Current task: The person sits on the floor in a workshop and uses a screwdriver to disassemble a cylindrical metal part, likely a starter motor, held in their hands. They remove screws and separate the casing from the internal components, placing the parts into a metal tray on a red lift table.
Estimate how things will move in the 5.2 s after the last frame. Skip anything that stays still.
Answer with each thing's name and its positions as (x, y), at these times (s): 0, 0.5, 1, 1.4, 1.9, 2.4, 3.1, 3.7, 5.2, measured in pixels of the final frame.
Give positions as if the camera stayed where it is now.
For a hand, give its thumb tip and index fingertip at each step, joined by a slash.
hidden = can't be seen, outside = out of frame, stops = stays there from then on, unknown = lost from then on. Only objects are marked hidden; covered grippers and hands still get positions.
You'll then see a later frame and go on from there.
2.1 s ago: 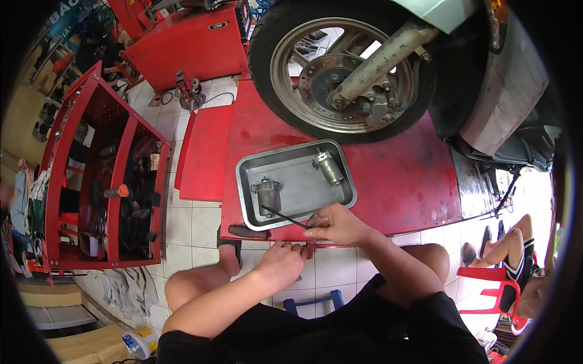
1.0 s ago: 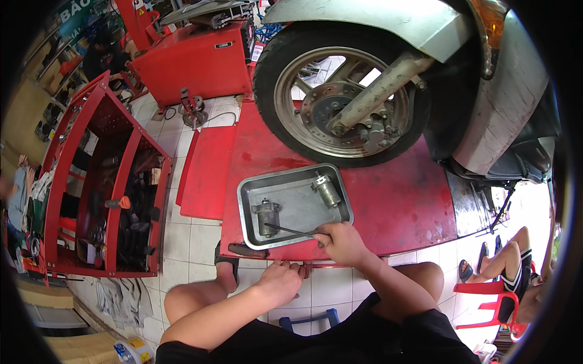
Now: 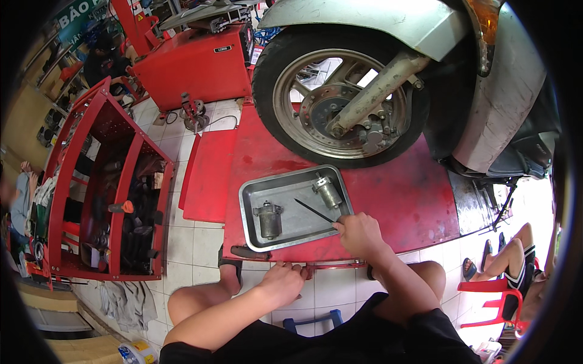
long thin black screwdriver shaft: (324, 217) (306, 230) (304, 232) (297, 237) (292, 240) (292, 241) (287, 242) (284, 247) (289, 248)
right hand: (336, 226)/(342, 231) (320, 238)/(322, 244) (316, 239)/(321, 246) (305, 242)/(302, 251) (295, 247)/(291, 254) (293, 250)/(295, 260) (291, 256)/(288, 263) (293, 260)/(286, 265) (297, 258)/(291, 267)

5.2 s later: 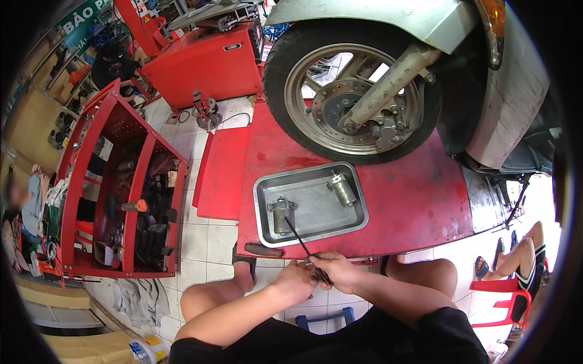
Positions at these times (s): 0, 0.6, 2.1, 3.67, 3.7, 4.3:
right hand: (311, 254)/(304, 264) (313, 256)/(309, 265) (311, 249)/(304, 256) stops

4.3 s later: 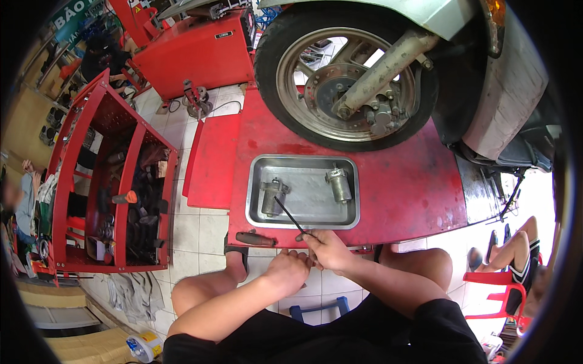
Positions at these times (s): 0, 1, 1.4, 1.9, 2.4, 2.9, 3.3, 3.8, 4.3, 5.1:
right hand: (306, 236)/(298, 242) (306, 237)/(299, 243) (306, 236)/(299, 242) (310, 237)/(301, 244) (312, 237)/(303, 244) (307, 239)/(298, 246) (306, 237)/(299, 244) (308, 240)/(302, 245) (308, 241)/(307, 238) (312, 241)/(312, 240)

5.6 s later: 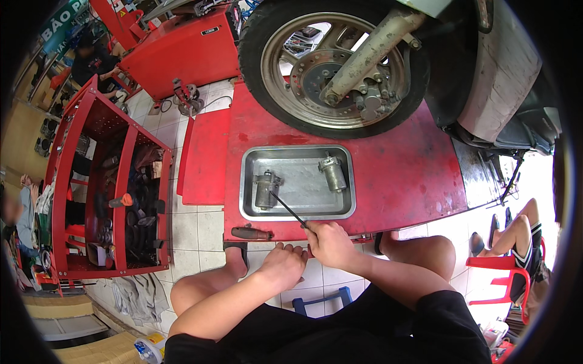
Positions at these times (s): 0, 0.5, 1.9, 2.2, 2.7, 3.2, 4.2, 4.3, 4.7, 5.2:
long thin black screwdriver shaft: (298, 217) (301, 216) (306, 222) (301, 214) (312, 210) (322, 182) (339, 167) (341, 172) (353, 193) (372, 188)
dark grey cylindrical starter motor: (267, 189) (267, 189) (267, 189) (267, 189) (267, 189) (263, 182) (251, 172) (247, 186) (252, 207) (244, 181)
left hand: (300, 279)/(299, 257) (300, 280)/(299, 257) (300, 280)/(299, 258) (300, 280)/(299, 258) (297, 263)/(293, 238) (271, 191)/(252, 172) (218, 154)/(251, 135) (213, 173)/(255, 140) (222, 203)/(264, 161) (232, 166)/(241, 152)
right hand: (309, 232)/(308, 229) (311, 230)/(310, 228) (317, 234)/(316, 229) (316, 233)/(316, 227) (326, 226)/(326, 221) (334, 203)/(334, 192) (344, 188)/(332, 170) (349, 195)/(335, 176) (351, 183)/(351, 180) (385, 158)/(378, 184)

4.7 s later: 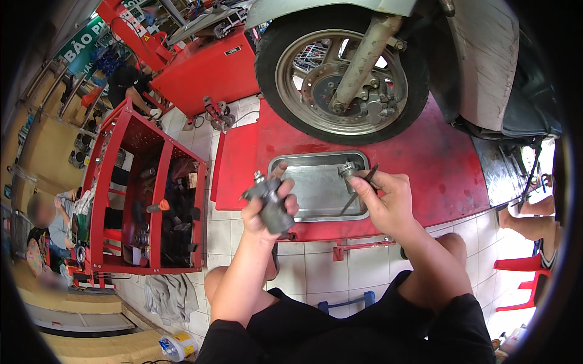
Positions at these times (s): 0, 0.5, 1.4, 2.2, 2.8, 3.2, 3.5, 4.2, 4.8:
long thin black screwdriver shaft: (359, 190) (376, 185) (374, 199) (371, 233) (364, 250) (364, 252) (365, 249) (364, 251) (365, 255)
dark grey cylindrical starter motor: (271, 205) (265, 184) (292, 213) (300, 213) (302, 214) stops
left hand: (245, 201)/(281, 166) (255, 171)/(263, 160) (277, 187)/(292, 184) (283, 191)/(298, 182) (282, 193)/(297, 187) (284, 195)/(298, 189) (284, 193)/(299, 187) (286, 194)/(299, 187) (290, 196)/(300, 190)
right hand: (355, 181)/(357, 179) (385, 156)/(382, 181) (376, 175)/(352, 205) (328, 228)/(334, 222) (327, 232)/(341, 230) (327, 232)/(343, 233) stops

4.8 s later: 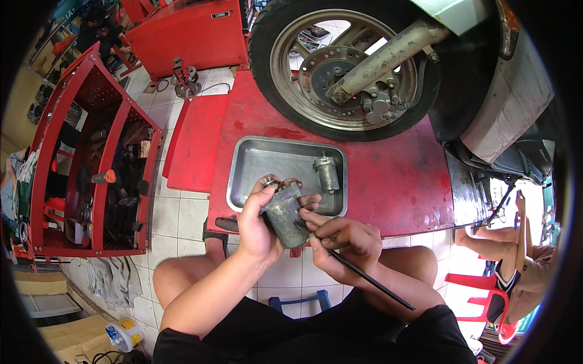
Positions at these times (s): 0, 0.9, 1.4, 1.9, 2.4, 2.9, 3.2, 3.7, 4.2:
long thin black screwdriver shaft: (353, 268) (353, 267) (357, 263) (358, 265) (356, 266) (361, 265) (365, 255) (352, 288) (349, 266)
right hand: (312, 239)/(333, 243) (314, 237)/(334, 242) (315, 238)/(335, 241) (312, 238)/(332, 243) (313, 237)/(332, 242) (319, 237)/(342, 243) (328, 224)/(345, 230) (318, 253)/(337, 259) (319, 235)/(335, 243)

